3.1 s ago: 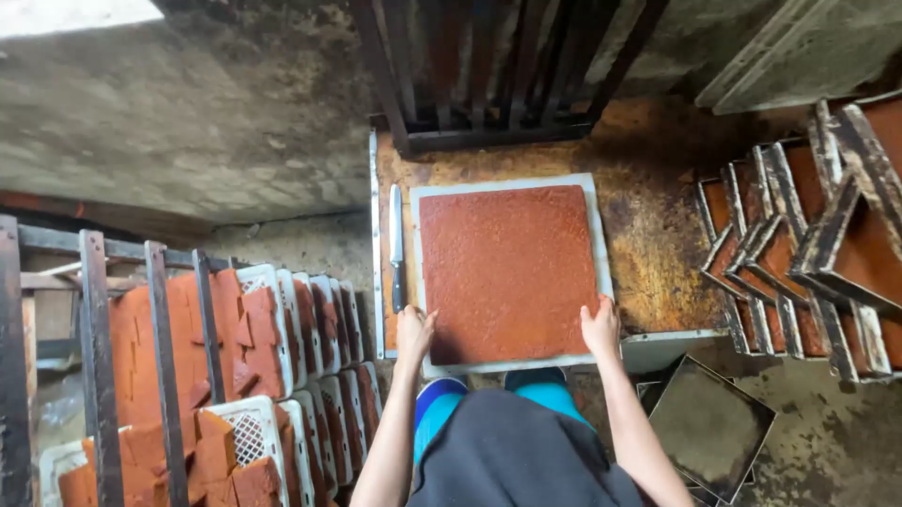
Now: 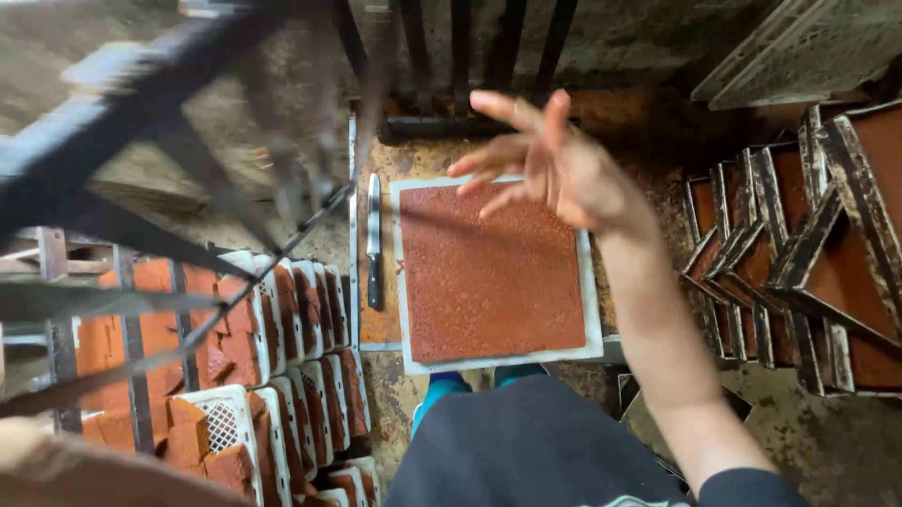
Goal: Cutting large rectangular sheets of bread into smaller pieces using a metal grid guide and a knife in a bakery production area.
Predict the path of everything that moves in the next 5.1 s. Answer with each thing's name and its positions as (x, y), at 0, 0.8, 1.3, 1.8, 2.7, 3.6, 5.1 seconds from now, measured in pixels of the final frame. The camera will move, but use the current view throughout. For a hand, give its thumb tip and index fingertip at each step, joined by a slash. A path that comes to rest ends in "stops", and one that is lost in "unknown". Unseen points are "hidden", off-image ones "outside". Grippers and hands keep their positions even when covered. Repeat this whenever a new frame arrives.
black-handled knife: (374, 242) (374, 242) (374, 242) (374, 242) (374, 242) (374, 242) (429, 217)
seven-bar metal cutting guide: (211, 176) (500, 282) (491, 244) (489, 268) (492, 271) (494, 265) (491, 259)
left hand: (26, 339)/(6, 374) (358, 365)/(335, 330) (367, 362)/(360, 351) (410, 383)/(392, 369) (414, 382)/(402, 365) (411, 362)/(402, 357) (433, 231)/(417, 227)
right hand: (577, 84)/(478, 85) (682, 349)/(659, 342) (620, 334)/(614, 340) (600, 373)/(593, 374) (601, 372)/(607, 370) (585, 350)/(602, 347) (449, 360)/(442, 302)

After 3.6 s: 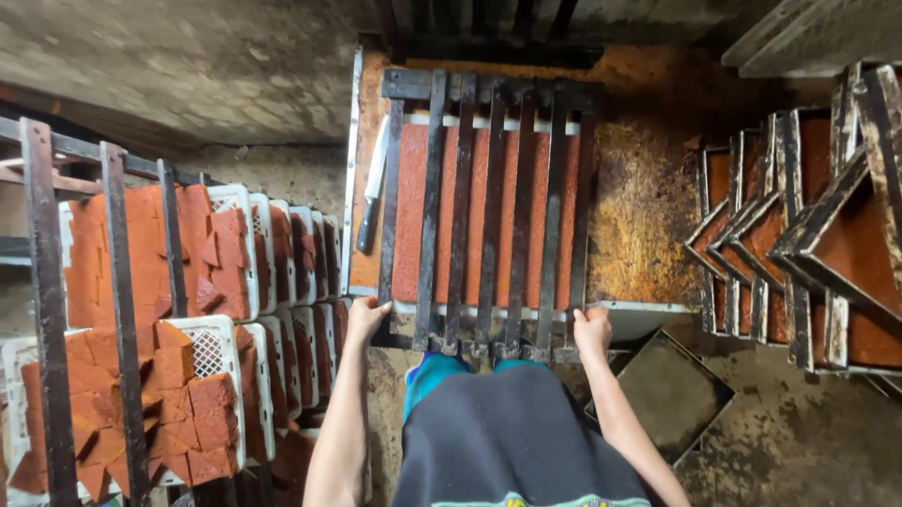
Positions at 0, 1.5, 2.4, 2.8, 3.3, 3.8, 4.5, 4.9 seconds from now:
black-handled knife: (372, 187) (426, 145) (422, 197) (411, 290) (406, 318) (402, 352) (446, 143) (446, 171)
left hand: (396, 300)/(388, 295) (431, 168)/(414, 163) (423, 208)/(409, 215) (412, 311)/(405, 325) (404, 344)/(401, 356) (400, 374)/(395, 387) (450, 177)/(443, 173) (452, 187)/(435, 186)
right hand: (574, 306)/(591, 305) (434, 299)/(431, 238) (432, 299)/(432, 243) (427, 298)/(424, 241) (428, 298)/(424, 241) (428, 297)/(424, 240) (458, 302)/(459, 239) (457, 302)/(461, 244)

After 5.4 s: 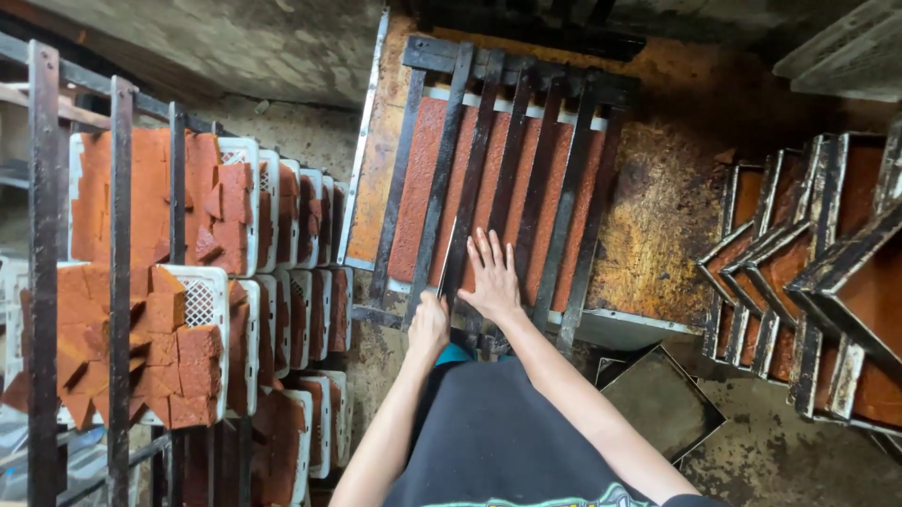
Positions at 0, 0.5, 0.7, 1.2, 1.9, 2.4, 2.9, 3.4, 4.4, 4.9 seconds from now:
black-handled knife: (443, 279) (437, 299) (427, 351) (417, 354) (502, 136) (488, 201) (457, 347) (451, 347) (529, 135) (521, 199)
left hand: (442, 296)/(435, 305) (432, 323)/(427, 332) (424, 369)/(417, 380) (416, 384)/(403, 388) (506, 159)/(490, 151) (491, 216)/(476, 220) (459, 361)/(447, 368) (457, 368)/(446, 378) (527, 165)/(518, 162) (519, 220)/(503, 223)
right hand: (459, 294)/(468, 239) (458, 293)/(465, 238) (457, 291)/(467, 237) (460, 296)/(468, 240) (492, 303)/(502, 243) (489, 300)/(500, 246) (488, 296)/(499, 245) (488, 294)/(499, 244) (519, 302)/(530, 249) (517, 307)/(530, 259)

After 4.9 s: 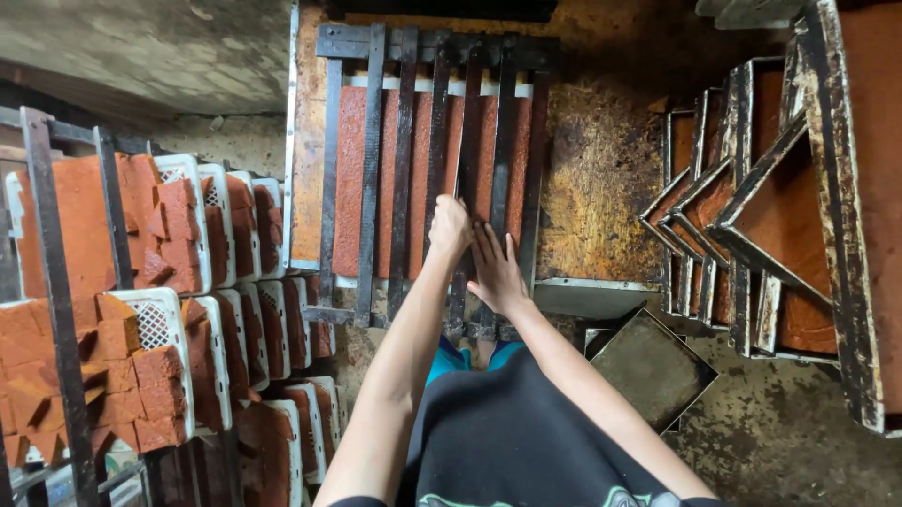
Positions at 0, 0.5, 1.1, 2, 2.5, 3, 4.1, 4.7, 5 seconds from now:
black-handled knife: (458, 177) (440, 326) (440, 317) (489, 121) (486, 190) (474, 321) (467, 340) (343, 290) (217, 288)
left hand: (459, 199)/(445, 204) (441, 348)/(435, 358) (437, 346)/(433, 356) (498, 150)/(491, 149) (492, 213)/(471, 209) (478, 349)/(469, 355) (461, 373)/(459, 366) (344, 320)/(338, 340) (230, 316)/(234, 335)
right hand: (467, 286)/(472, 237) (464, 280)/(466, 230) (465, 280)/(466, 231) (502, 287)/(504, 235) (502, 287)/(504, 238) (496, 288)/(501, 239) (500, 287)/(501, 242) (428, 342)/(387, 310) (410, 339)/(378, 336)

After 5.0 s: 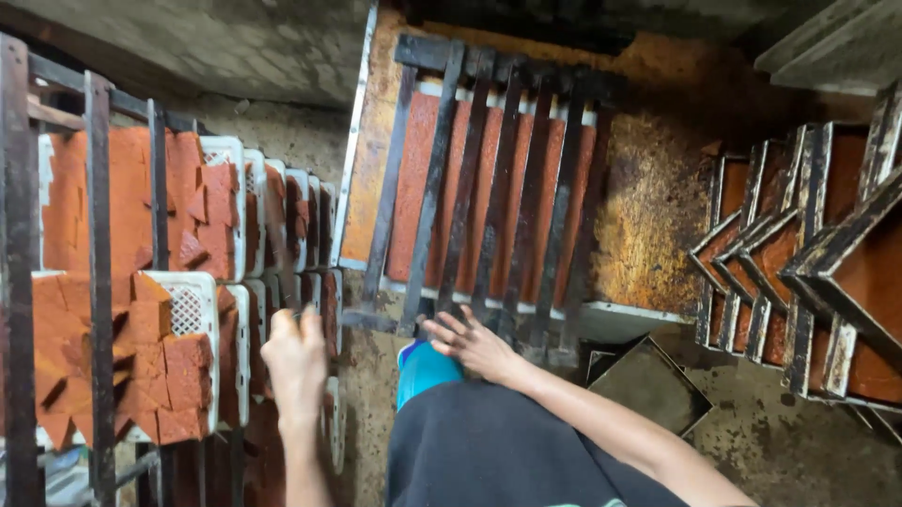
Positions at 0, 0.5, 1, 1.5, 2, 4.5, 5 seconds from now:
brown bread sheet on white board: (488, 199) (488, 199) (488, 199) (494, 211) (494, 211) (509, 203) (509, 203)
black-handled knife: (287, 279) (223, 215) (296, 250) (350, 182) (369, 197) stops
seven-bar metal cutting guide: (496, 197) outside outside outside outside hidden (558, 6)
left hand: (309, 309)/(307, 329) (270, 258)/(271, 273) (325, 264)/(313, 268) (362, 209)/(343, 209) (398, 198)/(392, 206) unknown
right hand: (461, 347)/(432, 342) outside unknown

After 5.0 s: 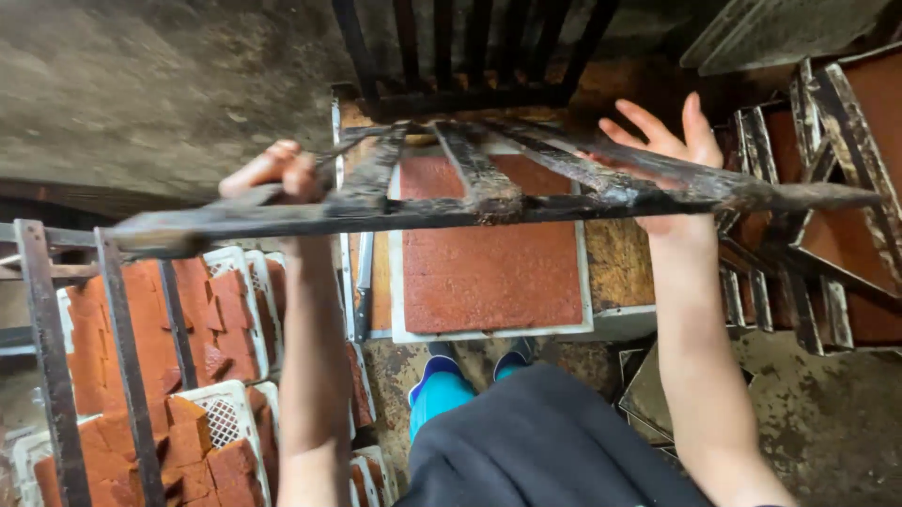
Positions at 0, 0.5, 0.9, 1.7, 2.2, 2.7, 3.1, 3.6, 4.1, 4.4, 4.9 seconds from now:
black-handled knife: (364, 277) (364, 277) (364, 277) (364, 277) (364, 269) (428, 189) (432, 187) (434, 260) (436, 373) (433, 383) (434, 380)
five-bar metal cutting guide: (476, 176) (489, 263) (468, 259) (480, 254) stops
left hand: (285, 158)/(290, 167) (382, 343)/(370, 307) (407, 379)/(393, 361) (394, 354)/(384, 345) (369, 288)/(359, 281) (430, 219)/(426, 215) (436, 212)/(429, 211) (436, 278)/(426, 284) (437, 395)/(434, 405) (437, 405)/(434, 415) (436, 403)/(430, 414)
right hand: (685, 100)/(609, 107) (596, 301)/(578, 291) (559, 337)/(554, 327) (540, 322)/(549, 316) (457, 338)/(442, 272) (458, 339)/(442, 267) (455, 336)/(448, 268) (459, 312)/(448, 270) (449, 332)/(445, 271) (449, 332)/(445, 271) (458, 331)/(450, 270)

